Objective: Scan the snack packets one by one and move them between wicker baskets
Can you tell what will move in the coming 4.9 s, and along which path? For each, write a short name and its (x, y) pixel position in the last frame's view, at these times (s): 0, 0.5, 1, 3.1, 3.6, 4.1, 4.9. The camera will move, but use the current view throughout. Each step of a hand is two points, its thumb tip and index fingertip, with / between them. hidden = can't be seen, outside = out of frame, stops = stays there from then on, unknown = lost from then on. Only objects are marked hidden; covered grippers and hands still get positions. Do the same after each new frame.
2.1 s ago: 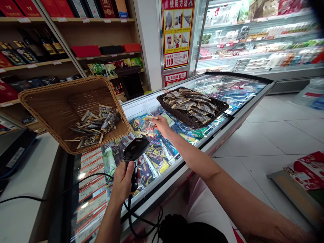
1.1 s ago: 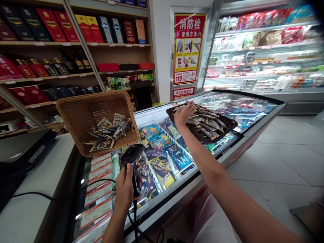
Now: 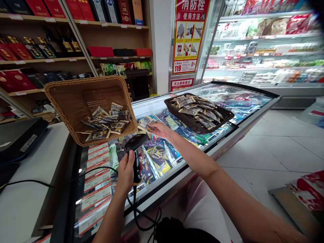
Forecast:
black corded barcode scanner: (135, 147) (138, 133) (144, 133) (115, 138) (126, 139) (136, 140) (129, 138)
black and gold snack packet: (146, 124) (155, 120) (156, 115) hidden hidden hidden hidden
black and gold snack packet: hidden hidden hidden (126, 121) (141, 121) (156, 121) (155, 122)
left hand: (134, 149)/(138, 157) (137, 132)/(139, 140) (145, 137)/(145, 143) (109, 136)/(120, 140) (124, 138)/(128, 144) (136, 142)/(136, 151) (128, 138)/(130, 145)
right hand: (145, 124)/(149, 122) (152, 120)/(157, 117) (156, 112)/(160, 114) (125, 129)/(124, 127) unknown

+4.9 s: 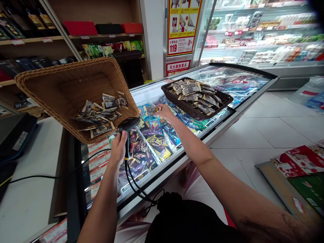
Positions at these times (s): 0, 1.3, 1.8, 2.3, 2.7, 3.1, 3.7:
black corded barcode scanner: (128, 130) (132, 130) (124, 130) (115, 130) (127, 130) (131, 131) (128, 130)
black and gold snack packet: (152, 111) (178, 78) (189, 87) stops
black and gold snack packet: (109, 101) (109, 101) (109, 101) (118, 105) (147, 111) (150, 113) (152, 112)
right hand: (153, 113)/(155, 108) (178, 73)/(183, 70) (138, 101)/(132, 100) (121, 103)/(122, 104) (147, 106)/(153, 106) (149, 110)/(150, 108) (155, 110)/(159, 107)

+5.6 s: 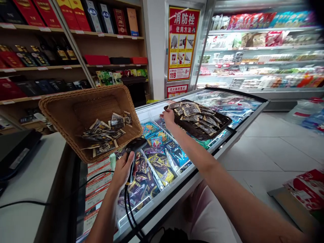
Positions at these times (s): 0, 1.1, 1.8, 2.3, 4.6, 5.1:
black corded barcode scanner: (134, 150) (118, 148) (131, 149) (140, 151) hidden (138, 150)
black and gold snack packet: hidden (143, 129) (153, 129) (154, 131) hidden hidden
black and gold snack packet: hidden hidden hidden hidden (118, 125) (154, 129)
left hand: (134, 151)/(136, 159) (112, 147)/(121, 152) (128, 148)/(133, 154) (139, 153)/(140, 161) unknown

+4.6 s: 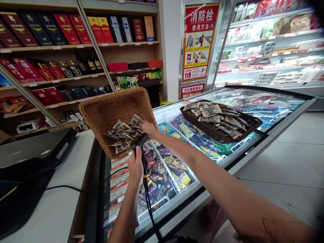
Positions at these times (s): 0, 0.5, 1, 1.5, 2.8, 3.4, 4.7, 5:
black corded barcode scanner: hidden (157, 148) (158, 148) (159, 147) (154, 147) (139, 145) (153, 147) (160, 148)
black and gold snack packet: (137, 124) (170, 129) (171, 129) (171, 129) (242, 102) hidden hidden hidden
black and gold snack packet: hidden hidden hidden hidden hidden (135, 127) (171, 131) (174, 129)
right hand: (141, 127)/(139, 127) (171, 124)/(174, 128) (173, 125)/(174, 126) (173, 124)/(175, 126) (225, 110)/(226, 100) (136, 129)/(136, 130) (171, 126)/(173, 127) (172, 125)/(173, 126)

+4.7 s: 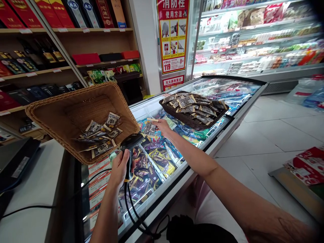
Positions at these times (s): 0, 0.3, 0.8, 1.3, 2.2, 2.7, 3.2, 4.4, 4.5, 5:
black corded barcode scanner: (130, 146) (139, 147) (137, 146) (134, 146) (114, 148) (106, 148) (117, 147) (135, 147) stops
black and gold snack packet: (150, 127) (153, 125) (153, 123) (214, 95) (216, 100) stops
black and gold snack packet: hidden hidden hidden hidden hidden (114, 130) (143, 131) (155, 126) (155, 125) (156, 119)
left hand: (129, 149)/(133, 155) (138, 152)/(139, 159) (137, 150)/(137, 158) (134, 149)/(136, 156) (113, 149)/(119, 155) (100, 149)/(111, 153) (114, 147)/(120, 153) (134, 150)/(136, 157) (133, 150)/(136, 157) (133, 150)/(134, 158)
right hand: (150, 122)/(152, 123) (151, 121)/(153, 122) (154, 118)/(156, 119) (214, 100)/(220, 94) (141, 124)/(135, 123) (118, 139)/(115, 138) (144, 132)/(145, 131) (158, 122)/(158, 122) (158, 122)/(158, 122) (161, 114)/(162, 113)

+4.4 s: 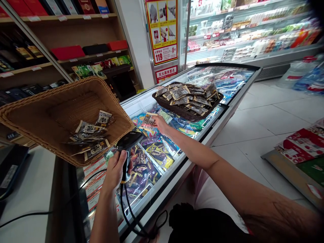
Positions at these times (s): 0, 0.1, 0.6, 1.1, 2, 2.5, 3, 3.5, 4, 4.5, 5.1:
black corded barcode scanner: (128, 145) (128, 145) (127, 145) (128, 146) (95, 150) (106, 147) (116, 146) (125, 144) (134, 145) (129, 145) (127, 145)
black and gold snack packet: (149, 122) (149, 121) (149, 114) hidden hidden hidden hidden hidden hidden hidden hidden
black and gold snack packet: hidden hidden hidden hidden hidden (134, 128) (144, 122) (148, 121) (148, 122) (149, 111) hidden
left hand: (126, 150)/(131, 155) (125, 150)/(131, 156) (126, 149)/(128, 156) (129, 150)/(128, 163) (87, 151)/(105, 153) (102, 148)/(114, 151) unknown
right hand: (151, 118)/(151, 117) (151, 117)/(152, 117) (154, 109)/(155, 107) (183, 80)/(185, 79) (101, 157)/(99, 156) (135, 133)/(134, 130) (145, 122)/(147, 121) (146, 119)/(147, 118) (147, 117)/(151, 118) (149, 106)/(153, 106) (171, 82)/(172, 81)

